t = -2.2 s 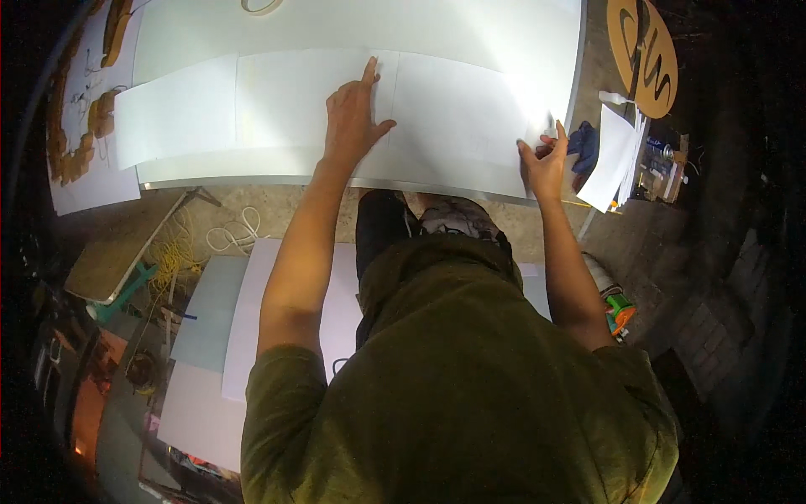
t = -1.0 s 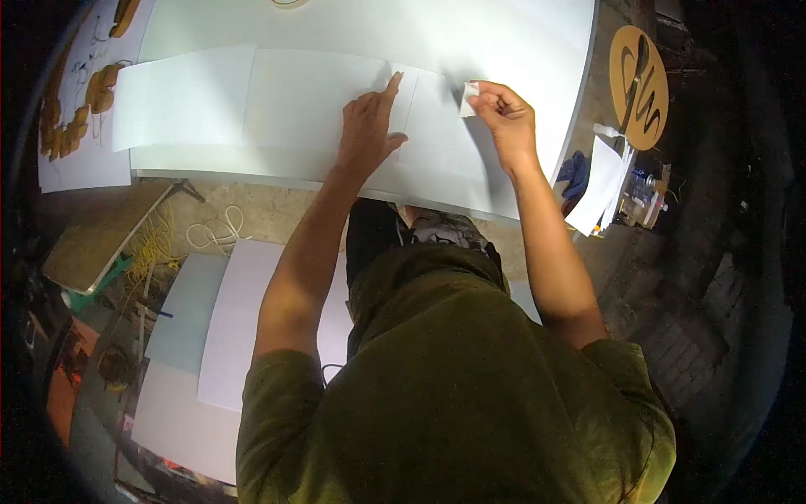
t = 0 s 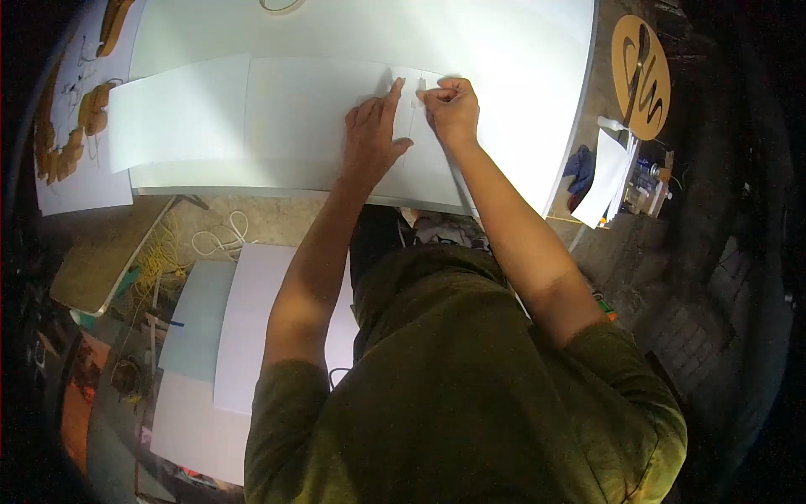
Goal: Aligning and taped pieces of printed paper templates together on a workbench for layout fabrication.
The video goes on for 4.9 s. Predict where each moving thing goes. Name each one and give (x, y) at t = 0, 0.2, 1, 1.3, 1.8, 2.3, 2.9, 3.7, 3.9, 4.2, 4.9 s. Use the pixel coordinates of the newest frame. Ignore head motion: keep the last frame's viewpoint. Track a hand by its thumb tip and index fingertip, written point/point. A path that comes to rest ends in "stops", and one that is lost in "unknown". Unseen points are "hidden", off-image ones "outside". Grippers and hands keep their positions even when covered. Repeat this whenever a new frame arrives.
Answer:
small piece of masking tape: hidden hidden hidden hidden (414, 110) (425, 137) (405, 133) (406, 137) (406, 137) (406, 137) hidden
left hand: (407, 141)/(397, 82) (406, 142)/(396, 83) (405, 141)/(396, 83) (405, 139)/(396, 80) (391, 133)/(404, 116) (394, 166)/(392, 142) (402, 179)/(399, 146) (402, 181)/(397, 148) (402, 181)/(392, 152) (399, 183)/(390, 152) (338, 181)/(314, 157)
right hand: (419, 94)/(439, 87) (419, 95)/(438, 88) (409, 103)/(439, 86) (421, 69)/(451, 61) (427, 115)/(424, 111) (427, 137)/(435, 126) (409, 131)/(421, 121) (406, 120)/(426, 95) (403, 140)/(420, 112) (402, 126)/(422, 102) (483, 143)/(495, 140)

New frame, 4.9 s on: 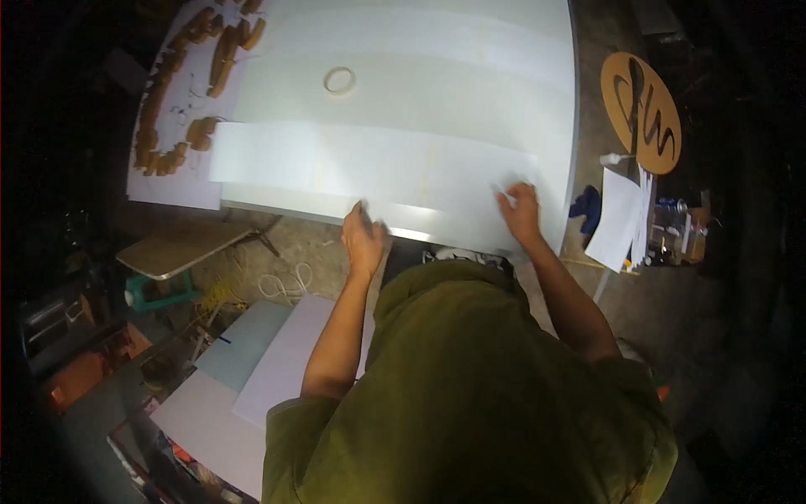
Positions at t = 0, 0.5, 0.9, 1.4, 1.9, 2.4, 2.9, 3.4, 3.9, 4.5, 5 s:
long strip of joined white paper sheets: (375, 164) (375, 164) (375, 164) (363, 171) (408, 167) (410, 177) (438, 186) (441, 184) (488, 194) (498, 191) (498, 188)
left hand: (377, 221)/(360, 199) (249, 197)/(235, 204) (228, 177)/(209, 188) (222, 152)/(216, 144) (418, 209)/(430, 190) (323, 169)/(297, 161) (369, 172)/(343, 158) (370, 178)/(364, 168) (414, 188)/(400, 177) (364, 240)/(341, 227) (354, 305)/(337, 296)
right hand: (500, 196)/(510, 193) (518, 247)/(524, 243) (477, 250)/(484, 246) (455, 233)/(460, 230) (432, 174)/(442, 174) (467, 198)/(481, 189) (512, 210)/(528, 207) (510, 206)/(533, 204) (551, 216)/(565, 210) (542, 171)/(554, 150) (521, 105)/(527, 84)

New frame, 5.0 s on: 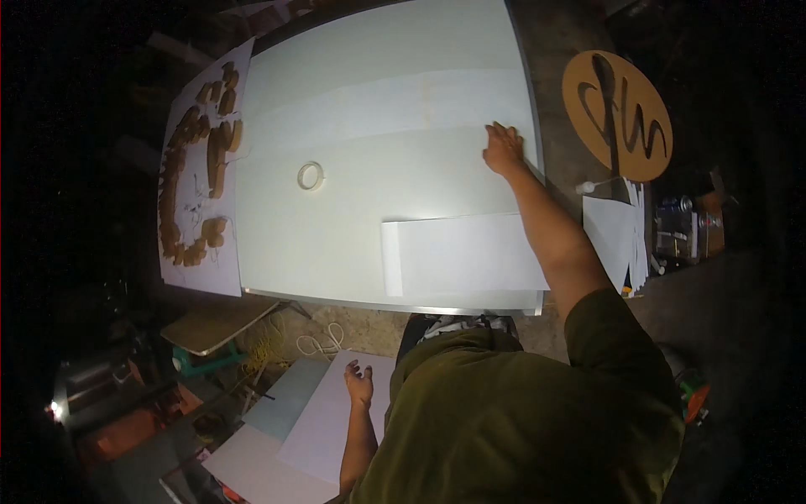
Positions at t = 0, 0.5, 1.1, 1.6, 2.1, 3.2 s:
left hand: (369, 366)/(355, 359) (380, 330)/(371, 322) (431, 432)/(429, 436) (290, 489)/(275, 492) (361, 363)/(360, 362) (350, 331)/(350, 328)
right hand: (487, 151)/(488, 126) (479, 258)/(474, 249) (513, 249)/(511, 239) (408, 339)/(404, 331) (374, 346)/(370, 338) (394, 341)/(393, 330)

